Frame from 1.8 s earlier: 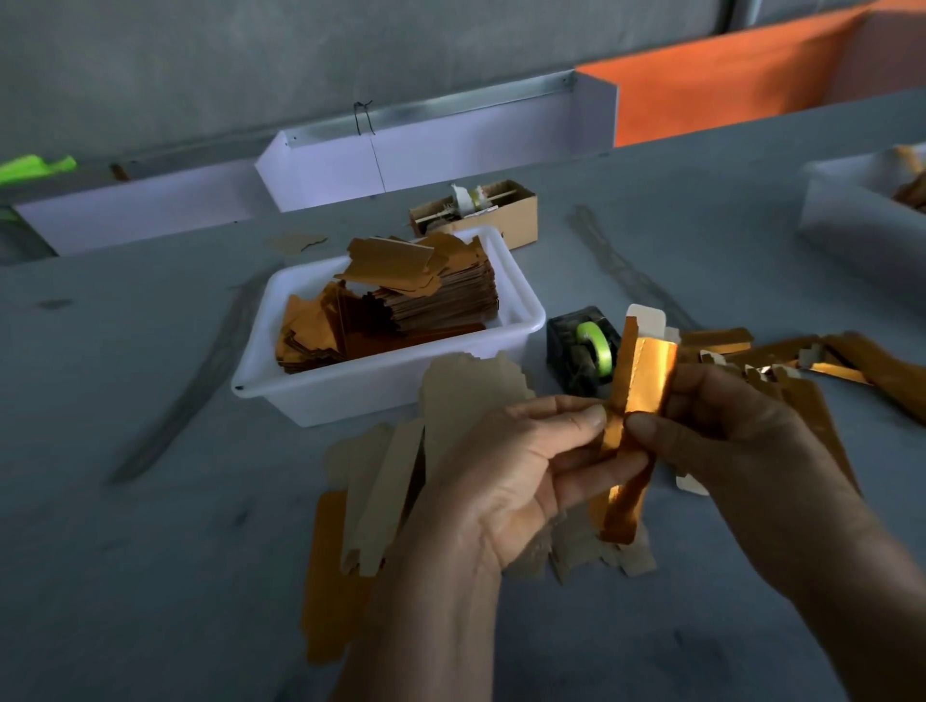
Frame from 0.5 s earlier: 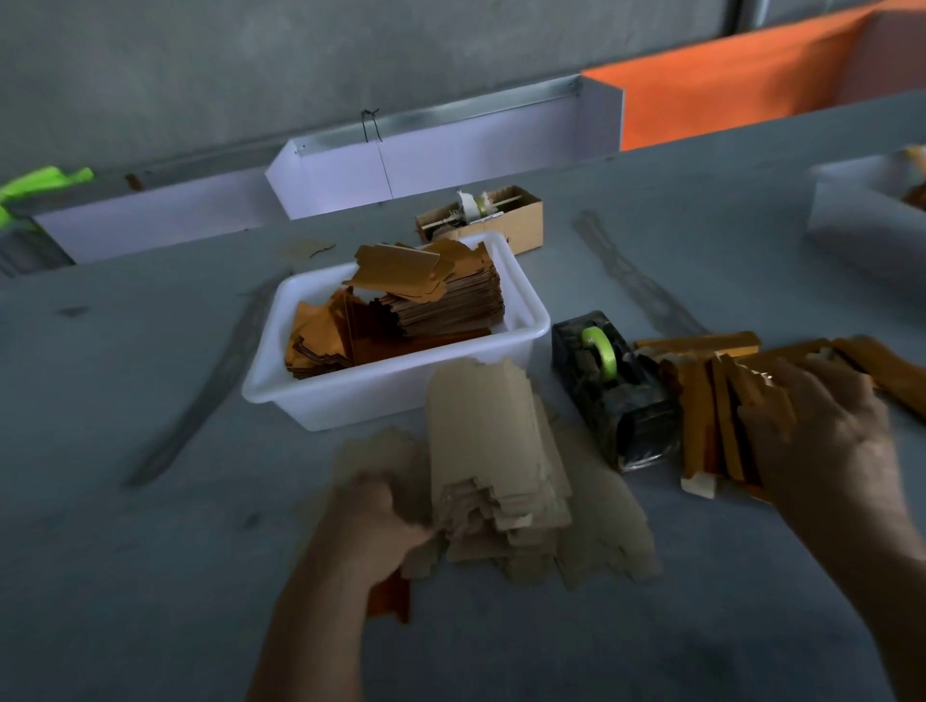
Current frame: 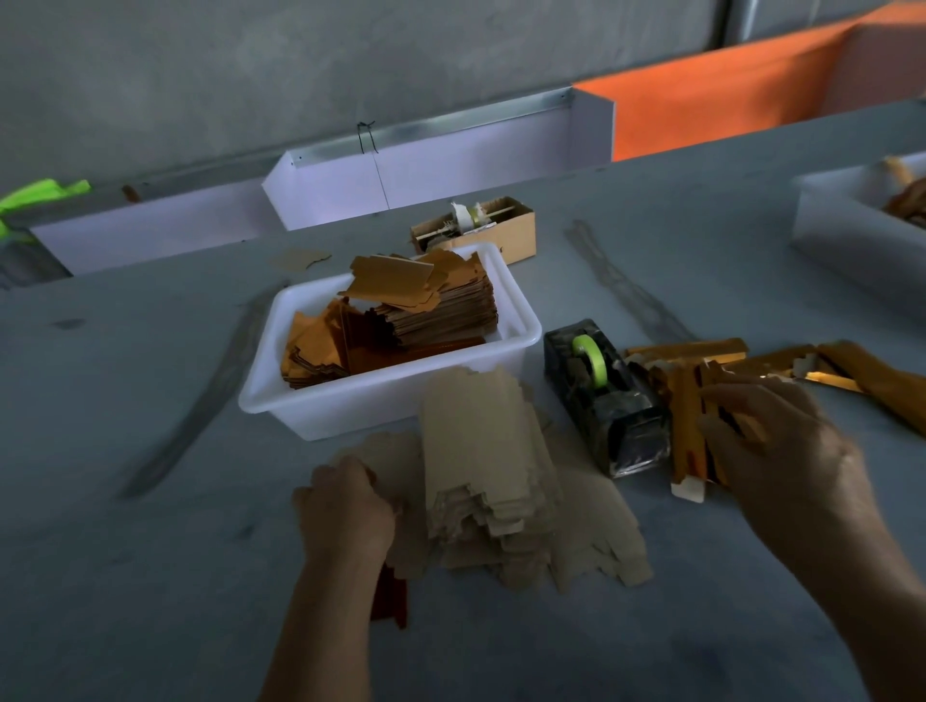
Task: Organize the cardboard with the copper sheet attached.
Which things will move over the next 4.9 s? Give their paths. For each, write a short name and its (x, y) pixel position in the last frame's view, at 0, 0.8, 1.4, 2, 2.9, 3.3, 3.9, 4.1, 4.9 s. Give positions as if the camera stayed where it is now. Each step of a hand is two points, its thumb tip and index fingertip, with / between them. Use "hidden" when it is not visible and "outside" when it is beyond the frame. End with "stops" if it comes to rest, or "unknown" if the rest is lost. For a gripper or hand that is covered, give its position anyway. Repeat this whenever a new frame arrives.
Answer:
copper foil carton blank: (742, 417) (760, 431) stops
copper foil carton blank: (388, 478) (386, 405) (514, 420) (527, 427) (574, 471) (583, 470) (594, 442) (604, 437) (561, 434)
left hand: (386, 494)/(363, 472) (399, 389)/(380, 369) (484, 419)/(495, 400) (538, 415)/(518, 388) (577, 434)/(595, 433) (567, 437)/(561, 436) (579, 438)/(583, 427) (592, 423)/(588, 401) (558, 433)/(553, 426)
right hand: (709, 416)/(706, 391) (654, 419)/(643, 393) (548, 445)/(542, 448) (552, 451)/(564, 456) (583, 437)/(568, 418) (578, 430)/(572, 419) (590, 401)/(559, 425) (600, 398)/(581, 410) (621, 403)/(628, 412)

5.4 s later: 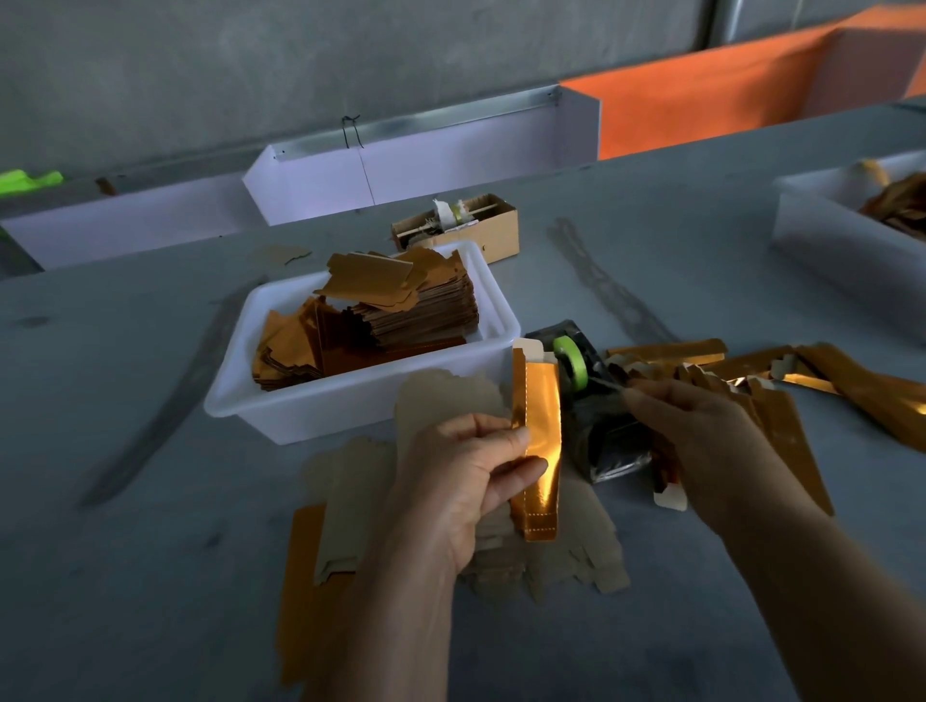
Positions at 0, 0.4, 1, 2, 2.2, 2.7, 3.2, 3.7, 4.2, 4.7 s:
copper foil carton blank: (537, 441) (609, 438) (627, 436) (614, 439) (612, 441) (597, 402) (735, 408) (573, 247) stops
left hand: (536, 438)/(530, 433) (597, 425)/(599, 425) (618, 419)/(617, 418) (610, 427)/(622, 415) (618, 427)/(626, 419) (586, 390)/(599, 347) (545, 439)/(524, 416) (535, 433)/(523, 403) (500, 385)/(511, 419) (535, 424)/(524, 407)
right hand: (620, 393)/(609, 395) (626, 429)/(628, 446) (630, 433)/(631, 436) (613, 423)/(623, 384) (605, 421)/(622, 387) (589, 410)/(647, 372) (740, 407)/(739, 403) (554, 495)/(551, 464) (507, 484)/(516, 462) (556, 460)/(539, 459)

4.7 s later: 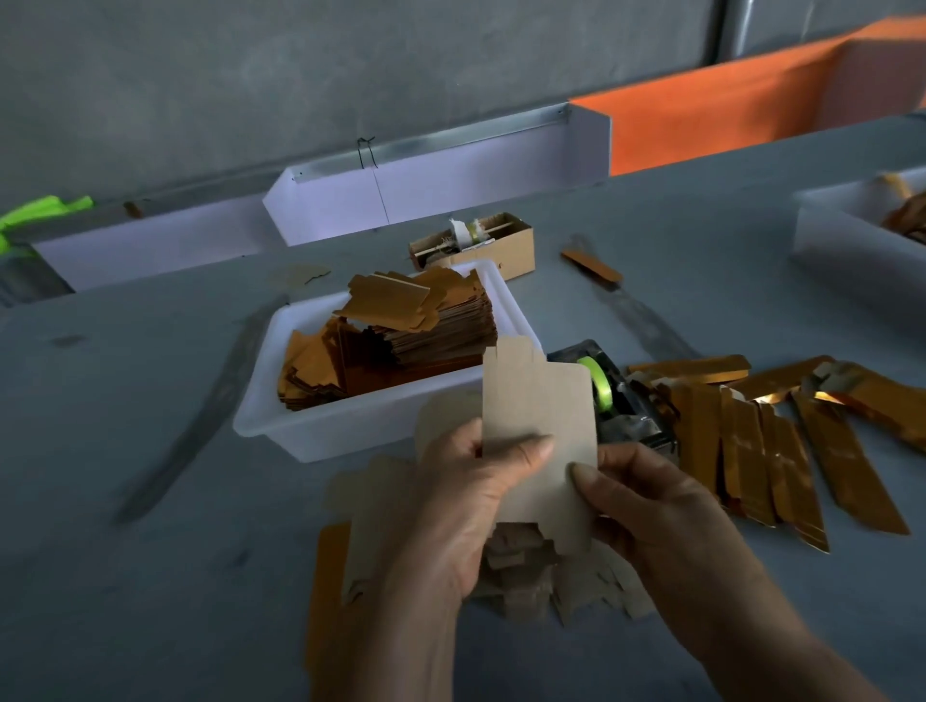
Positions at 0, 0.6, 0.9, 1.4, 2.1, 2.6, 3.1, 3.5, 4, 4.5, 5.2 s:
copper foil carton blank: (538, 441) (545, 456) (535, 451) (566, 484) (591, 452) (620, 445) (582, 456) (583, 458) (583, 451) (649, 441) (648, 465)
left hand: (563, 446)/(550, 428) (555, 442)/(546, 439) (540, 429)/(563, 438) (571, 463)/(582, 455) (587, 492)/(579, 452) (601, 457)/(604, 426) (566, 445)/(563, 450) (576, 461)/(571, 456) (576, 449)/(571, 447) (631, 425)/(628, 430) (637, 458)/(634, 453)
right hand: (584, 482)/(566, 480) (567, 486)/(587, 459) (545, 479)/(548, 455) (579, 452)/(558, 444) (580, 447)/(565, 451) (601, 438)/(581, 439) (670, 419)/(662, 427) (623, 429)/(636, 436) (652, 416)/(645, 427) (653, 447)/(649, 459) (704, 445)/(699, 443)

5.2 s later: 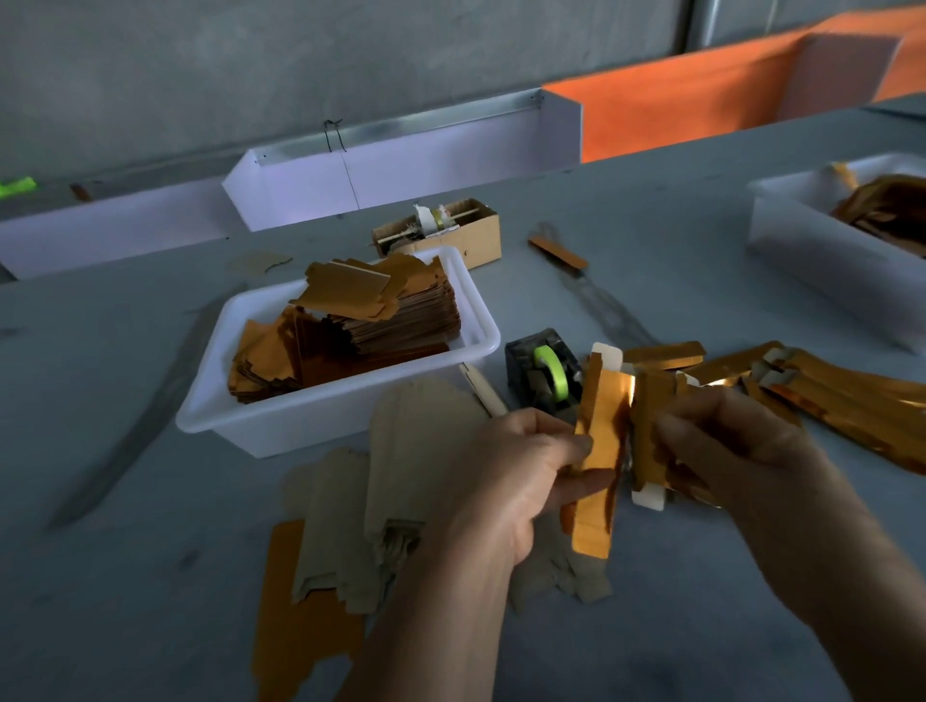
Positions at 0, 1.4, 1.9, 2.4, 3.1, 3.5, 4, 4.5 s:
copper foil carton blank: (599, 452) (603, 457) (650, 432) (672, 408) (664, 418) stops
copper foil carton blank: hidden hidden hidden (476, 402) (459, 449) (441, 416) (471, 438) (493, 444)
left hand: (590, 445)/(586, 440) (578, 434)/(597, 442) (546, 412)/(558, 387) (512, 399)/(501, 372) (415, 404)/(404, 399) (386, 372)/(386, 376) (503, 422)/(461, 400) (507, 427)/(490, 413)
right hand: (651, 431)/(646, 430) (575, 436)/(649, 404) (640, 401)/(638, 385) (658, 415)/(670, 378) (501, 459)/(515, 426) (502, 462)/(492, 465) (512, 478)/(510, 471) (512, 474)/(538, 455)

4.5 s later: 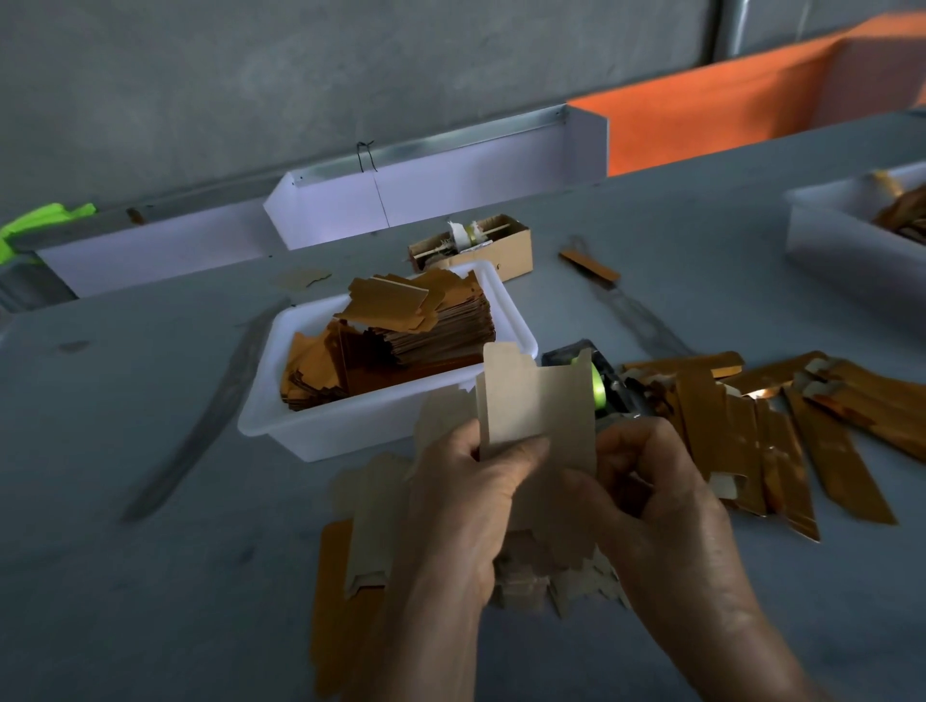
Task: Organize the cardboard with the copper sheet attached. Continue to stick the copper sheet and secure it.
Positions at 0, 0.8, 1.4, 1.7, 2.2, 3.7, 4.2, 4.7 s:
copper foil carton blank: (538, 449) (566, 477) (595, 486) (626, 539) (558, 490) (553, 469) (577, 514) (596, 506)
left hand: (551, 433)/(534, 419) (557, 455)/(574, 449) (572, 472)/(589, 443) (603, 475)/(607, 401) (588, 457)/(552, 436) (566, 452)/(578, 441) (579, 483)/(567, 456) (586, 469)/(579, 461)
right hand: (558, 477)/(584, 458) (569, 463)/(598, 437) (694, 383)/(655, 361) (625, 477)/(596, 422) (582, 484)/(586, 496) (552, 491)/(561, 468) (594, 460)/(562, 461) (599, 464)/(574, 441)

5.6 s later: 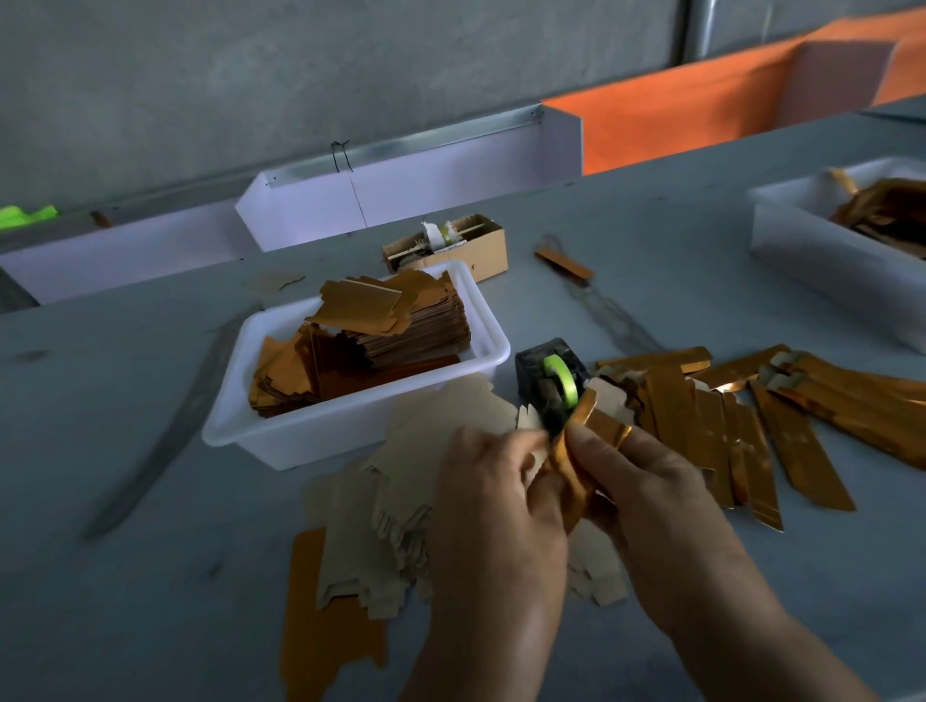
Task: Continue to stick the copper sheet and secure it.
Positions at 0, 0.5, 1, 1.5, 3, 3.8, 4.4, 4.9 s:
copper foil carton blank: (584, 452) (528, 455) (535, 461) (539, 464) (599, 437) (577, 452) (582, 423) (743, 420)
left hand: (561, 455)/(551, 410) (530, 453)/(529, 445) (532, 460)/(534, 454) (538, 464)/(534, 457) (596, 432)/(595, 423) (591, 439)/(595, 442) (574, 415)/(577, 402) (499, 437)/(467, 402)
right hand: (572, 433)/(549, 451) (652, 394)/(644, 411) (593, 426)/(602, 432) (603, 405)/(599, 412) (636, 453)/(618, 449) (577, 438)/(601, 408) (581, 435)/(604, 402) (746, 407)/(754, 392)

